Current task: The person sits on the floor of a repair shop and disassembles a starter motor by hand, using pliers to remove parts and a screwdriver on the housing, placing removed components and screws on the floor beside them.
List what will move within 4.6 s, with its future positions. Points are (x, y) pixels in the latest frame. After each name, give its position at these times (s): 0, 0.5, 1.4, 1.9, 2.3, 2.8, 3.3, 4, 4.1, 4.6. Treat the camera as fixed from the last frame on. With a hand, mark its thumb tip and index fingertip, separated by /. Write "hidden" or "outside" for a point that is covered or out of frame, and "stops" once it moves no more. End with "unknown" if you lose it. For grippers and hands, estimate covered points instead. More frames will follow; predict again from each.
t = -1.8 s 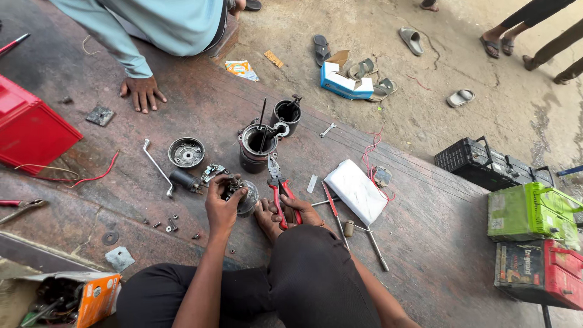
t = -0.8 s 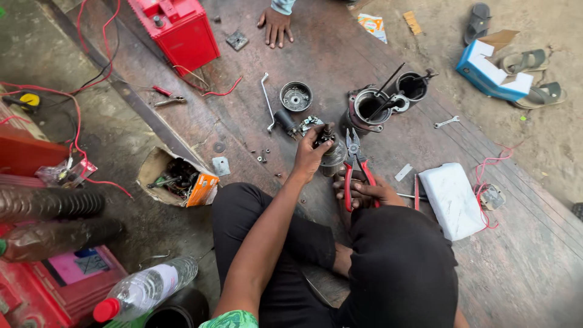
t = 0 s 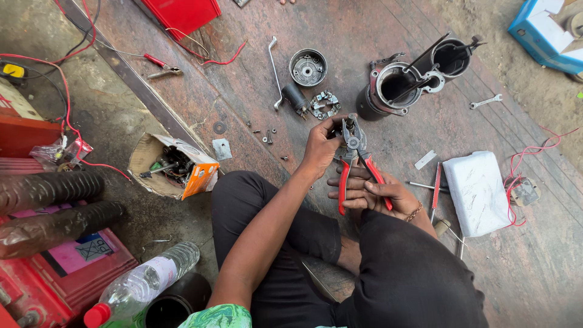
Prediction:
left hand: (348, 137)/(351, 118) (352, 141)/(355, 123) (356, 143)/(361, 115) (354, 142)/(363, 117) (354, 141)/(363, 115) (342, 145)/(341, 141) (380, 150)/(380, 157) (345, 151)/(332, 149) (344, 141)/(339, 119) (339, 137)/(347, 128)
right hand: (370, 184)/(344, 168) (377, 181)/(345, 170) (371, 182)/(348, 177) (378, 182)/(342, 177) (375, 184)/(348, 176) (377, 186)/(347, 173) (378, 186)/(343, 180) (381, 189)/(350, 166) (380, 190)/(350, 164) (371, 189)/(335, 178)

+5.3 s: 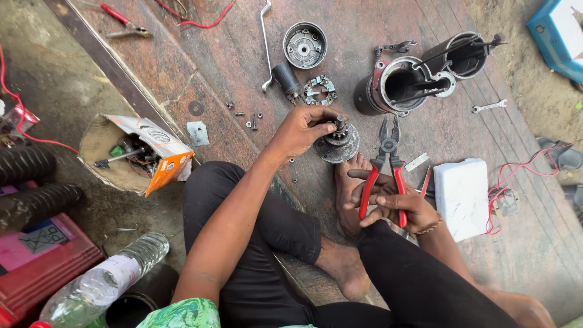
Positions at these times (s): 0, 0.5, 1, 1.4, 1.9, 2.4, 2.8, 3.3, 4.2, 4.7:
red-handled pliers: (386, 167) (360, 178) (362, 180) (361, 179) (359, 171) (365, 183) (386, 177) (361, 178) stops
left hand: (333, 129)/(342, 118) (335, 140)/(346, 126) (341, 147)/(356, 129) (341, 145)/(354, 127) (357, 139)/(366, 129) (341, 124)/(350, 124) (340, 130)/(347, 125) (338, 121)/(344, 123) (339, 123)/(341, 130) (337, 121)/(344, 128)
right hand: (381, 199)/(355, 176) (379, 208)/(336, 197) (380, 208)/(335, 199) (373, 215)/(339, 206) (377, 208)/(344, 199) (369, 221)/(331, 193) (387, 218)/(351, 189) (375, 211)/(329, 197) stops

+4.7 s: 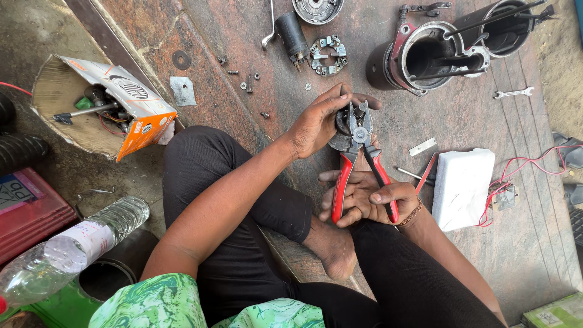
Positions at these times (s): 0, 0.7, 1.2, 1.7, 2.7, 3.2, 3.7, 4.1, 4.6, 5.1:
red-handled pliers: (361, 158) (358, 154) (335, 150) (350, 123) (389, 130) (373, 127) (397, 147) (399, 154) (397, 157) (400, 152)
starter armature with pinion gear: (349, 126) (348, 123) (333, 121) (336, 129) (351, 144) (347, 149) (337, 146) (329, 144) stops
left hand: (345, 94)/(352, 103) (337, 85)/(365, 97) (315, 81)/(328, 91) (322, 63)/(344, 83) (360, 124)/(371, 106) (354, 139)/(366, 101) (387, 136)/(409, 117) (389, 144)/(401, 132) (392, 144)/(400, 134) (394, 142)/(401, 128)
right hand: (378, 197)/(324, 177) (369, 196)/(335, 186) (341, 172)/(314, 178) (351, 189)/(399, 131) (417, 170)/(436, 137) (404, 152)/(411, 109) (398, 161)/(400, 109) (411, 169)/(430, 124) (410, 173)/(430, 146) (411, 165)/(428, 132)

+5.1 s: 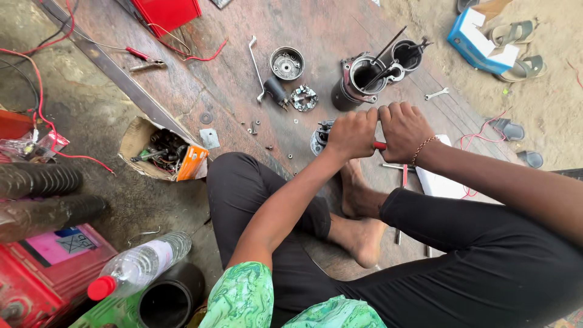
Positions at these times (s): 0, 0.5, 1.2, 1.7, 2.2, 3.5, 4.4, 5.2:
red-handled pliers: (375, 138) (377, 141) (377, 146) (371, 140) (374, 136) (358, 121) (344, 136) (347, 137)
left hand: (369, 134)/(369, 121) (369, 137)/(370, 124) (369, 143)/(370, 127) (365, 139)/(365, 121) (374, 135)/(373, 111) (294, 93)/(306, 103) (298, 92)/(302, 109) (307, 97)/(308, 114)
right hand: (386, 145)/(387, 117) (393, 147)/(389, 121) (385, 150)/(386, 125) (383, 148)/(384, 124) (383, 144)/(387, 118) (382, 152)/(371, 111) (359, 161)/(360, 152) (361, 160)/(353, 159)

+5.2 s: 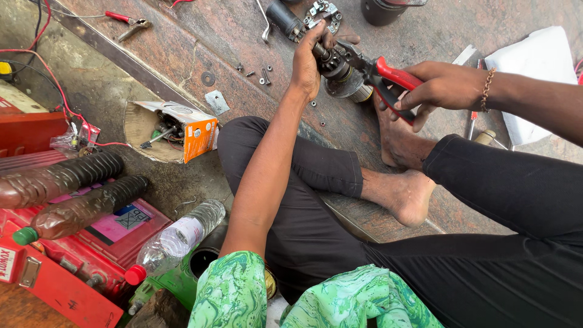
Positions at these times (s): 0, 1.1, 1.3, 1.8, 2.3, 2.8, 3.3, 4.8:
red-handled pliers: (378, 71) (363, 86) (363, 84) (365, 82) (364, 82) (352, 74) (356, 71) (391, 44)
starter armature with pinion gear: (343, 75) (349, 72) (349, 72) (351, 72) (350, 78) (347, 81) (346, 79) (365, 79)
left hand: (318, 22)/(323, 47) (329, 29)/(350, 36) (330, 30)/(347, 36) (332, 32)/(344, 36) (316, 30)/(349, 55) (291, 38)/(331, 51) (298, 37)/(337, 44) (352, 36)/(362, 37)
right hand: (397, 104)/(388, 100) (398, 104)/(365, 109) (399, 99)/(365, 110) (397, 98)/(368, 110) (398, 94)/(374, 104) (370, 137)/(380, 48) (378, 129)/(390, 39) (419, 60)/(426, 6)

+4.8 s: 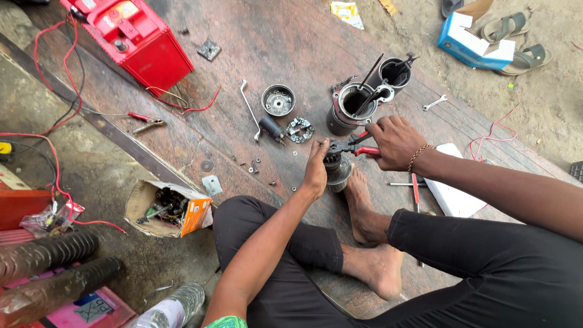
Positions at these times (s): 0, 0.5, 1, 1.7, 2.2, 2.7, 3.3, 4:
red-handled pliers: (352, 148) (353, 148) (350, 142) (347, 149) (344, 154) (340, 152) (336, 152) (335, 153)
starter armature with pinion gear: (336, 170) (338, 170) (336, 170) (340, 185) (332, 180) stops
left hand: (324, 141)/(331, 142) (338, 149)/(329, 143) (338, 143)/(329, 137) (369, 180)/(367, 120) (347, 152)/(344, 132) (341, 157)/(338, 142) stops
right hand: (372, 158)/(371, 126) (374, 165)/(364, 126) (367, 156)/(368, 123) (359, 158)/(350, 138) (353, 164)/(355, 138) (353, 166)/(353, 139) (348, 165)/(346, 139) (343, 163)/(348, 139)

